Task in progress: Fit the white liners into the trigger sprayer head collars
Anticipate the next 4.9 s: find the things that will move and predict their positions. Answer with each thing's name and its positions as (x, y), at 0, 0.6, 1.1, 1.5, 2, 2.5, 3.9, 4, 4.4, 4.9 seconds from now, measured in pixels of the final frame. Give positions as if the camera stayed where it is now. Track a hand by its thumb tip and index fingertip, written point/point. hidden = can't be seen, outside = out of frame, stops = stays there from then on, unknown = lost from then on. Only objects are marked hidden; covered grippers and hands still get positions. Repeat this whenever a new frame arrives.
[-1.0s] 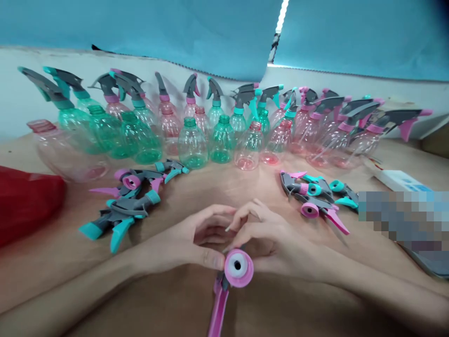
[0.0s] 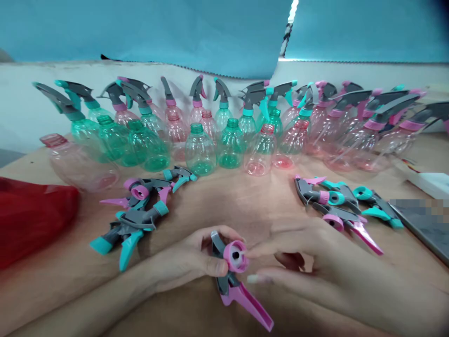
pink and grey trigger sprayer head: (230, 274) (229, 274) (231, 282) (229, 277) (229, 277) (231, 287) (228, 284) (229, 284) (229, 283) (226, 285)
white ring liner: (236, 255) (237, 254) (237, 261) (237, 256) (237, 257) (239, 267) (240, 260) stops
left hand: (231, 274)/(238, 245) (234, 275)/(235, 247) (235, 283)/(237, 254) (235, 276)/(236, 252) (233, 278)/(235, 252) (236, 290)/(235, 264) (233, 281)/(239, 254) (233, 283)/(239, 255) (231, 281)/(237, 253) (232, 282)/(235, 255)
right hand: (255, 284)/(237, 278) (254, 311)/(246, 306) (246, 279)/(232, 265) (241, 306)/(241, 268) (238, 316)/(244, 273) (242, 297)/(243, 279) (257, 270)/(249, 277) (259, 272)/(249, 282) (260, 265)/(246, 273) (251, 271)/(243, 275)

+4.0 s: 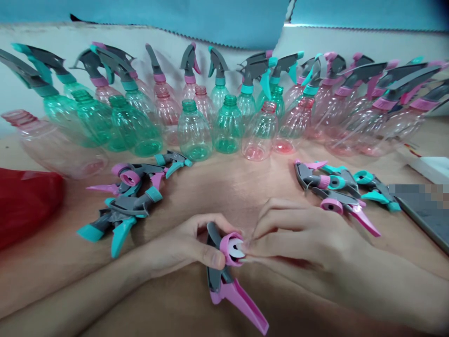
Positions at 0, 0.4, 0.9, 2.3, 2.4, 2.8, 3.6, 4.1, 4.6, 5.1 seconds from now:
pink and grey trigger sprayer head: (224, 271) (224, 269) (223, 268) (221, 271) (221, 271) (220, 268) (223, 254) (214, 225) (223, 240) (228, 269)
white ring liner: (236, 248) (235, 248) (235, 243) (231, 252) (231, 251) (229, 250) (232, 238) (236, 240) (241, 243) (248, 242)
left hand: (229, 270)/(235, 241) (227, 268)/(233, 240) (228, 269)/(231, 241) (223, 275)/(234, 245) (223, 274)/(235, 245) (226, 265)/(238, 240) (234, 250)/(238, 230) (241, 259)/(244, 237) (271, 330)/(295, 313) unknown
right hand: (256, 259)/(246, 268) (257, 252)/(242, 259) (248, 258)/(239, 261) (241, 256)/(227, 253) (244, 254)/(225, 253) (249, 251)/(238, 257) (249, 248)/(255, 265) (262, 272)/(238, 283) outside unknown

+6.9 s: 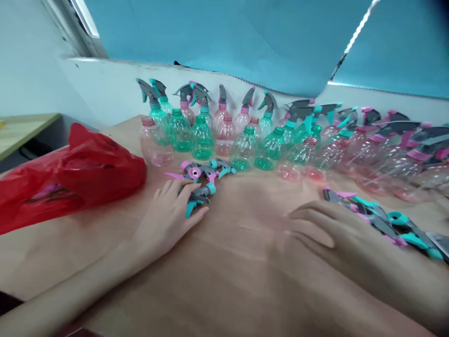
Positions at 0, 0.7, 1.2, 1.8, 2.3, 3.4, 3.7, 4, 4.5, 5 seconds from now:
teal and grey trigger sprayer head: (199, 194) (212, 195) (271, 229) (301, 237) (304, 243) (316, 264) (315, 262) (311, 253) (313, 248) (307, 242)
white ring liner: hidden hidden (283, 225) (307, 238) (309, 248) (313, 271) (313, 269) (312, 258) (312, 254) (306, 251)
left hand: (205, 206)/(201, 188) (211, 202)/(217, 189) (278, 244)/(283, 221) (305, 251)/(310, 231) (306, 256)/(314, 240) (313, 276)/(314, 261) (314, 277)/(313, 262) (312, 267)/(310, 256) (307, 257)/(307, 252) (296, 251)/(303, 243)
right hand: (299, 235)/(289, 226) (224, 212)/(221, 184) (283, 236)/(278, 221) (315, 240)/(303, 229) (313, 249)/(299, 225) (321, 277)/(301, 250) (316, 275)/(283, 235) (316, 264)/(289, 217) (326, 258)/(292, 220) (320, 249)/(319, 265)

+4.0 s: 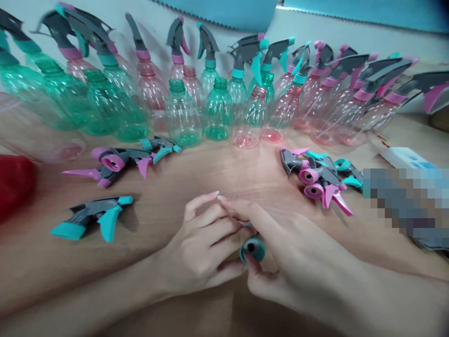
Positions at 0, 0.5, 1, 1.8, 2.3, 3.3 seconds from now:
teal and grey trigger sprayer head: (250, 242) (250, 239) (249, 228) (251, 234) (248, 231) (244, 228)
white ring liner: (251, 248) (249, 246) (247, 239) hidden hidden (285, 216)
left hand: (252, 258)/(253, 241) (247, 247)/(249, 240) (239, 240)/(247, 228) (247, 247)/(253, 230) (248, 245)/(252, 228) (248, 236)/(248, 226)
right hand: (257, 252)/(223, 206) (261, 249)/(222, 212) (258, 237)/(259, 254) (264, 252)/(255, 266) (267, 250)/(261, 268) (291, 231)/(306, 253)

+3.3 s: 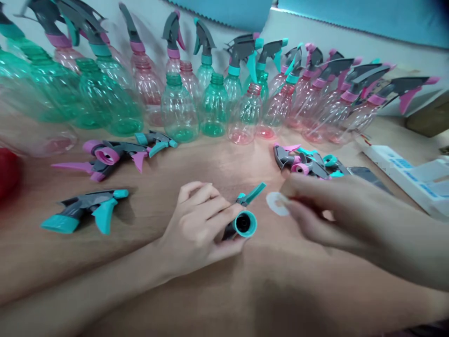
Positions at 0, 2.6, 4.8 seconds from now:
teal and grey trigger sprayer head: (240, 217) (242, 221) (247, 231)
white ring liner: (278, 203) (241, 229) hidden
left hand: (244, 225)/(244, 215) (246, 232)/(242, 219) (249, 246)/(248, 230)
right hand: (284, 217)/(297, 235) (263, 233)/(260, 250) unknown

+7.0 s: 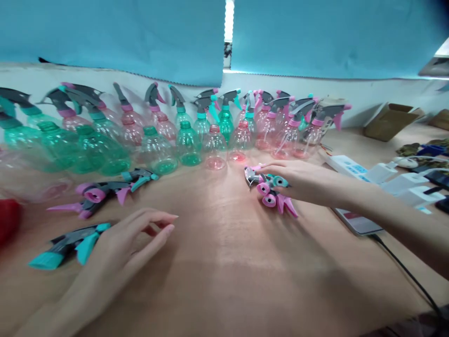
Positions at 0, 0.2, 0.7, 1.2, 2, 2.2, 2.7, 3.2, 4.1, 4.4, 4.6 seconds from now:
teal and grey trigger sprayer head: (274, 181) (289, 185) stops
teal and grey trigger sprayer head: (72, 242) (72, 242) (73, 253) (93, 261) (194, 238) (199, 233) (196, 235) (182, 238) stops
white ring liner: (279, 181) (294, 188) stops
white ring liner: hidden hidden hidden (43, 281) (189, 239) (194, 233) (192, 232) (185, 230) stops
left hand: (172, 232)/(174, 224) (130, 252)/(134, 241) (20, 295)/(24, 275) (46, 291)/(46, 267) (192, 250)/(191, 230) (197, 241)/(199, 223) (194, 238)/(198, 220) (189, 234)/(193, 221) (185, 233)/(191, 222) (186, 234)/(191, 224) (182, 233)/(191, 223)
right hand: (276, 184)/(254, 176) (216, 211)/(202, 216) (66, 294)/(66, 254) (82, 274)/(51, 271) (204, 239)/(198, 238) (210, 236)/(200, 230) (206, 245)/(198, 225) (196, 248)/(190, 254) (194, 234)/(191, 229) stops

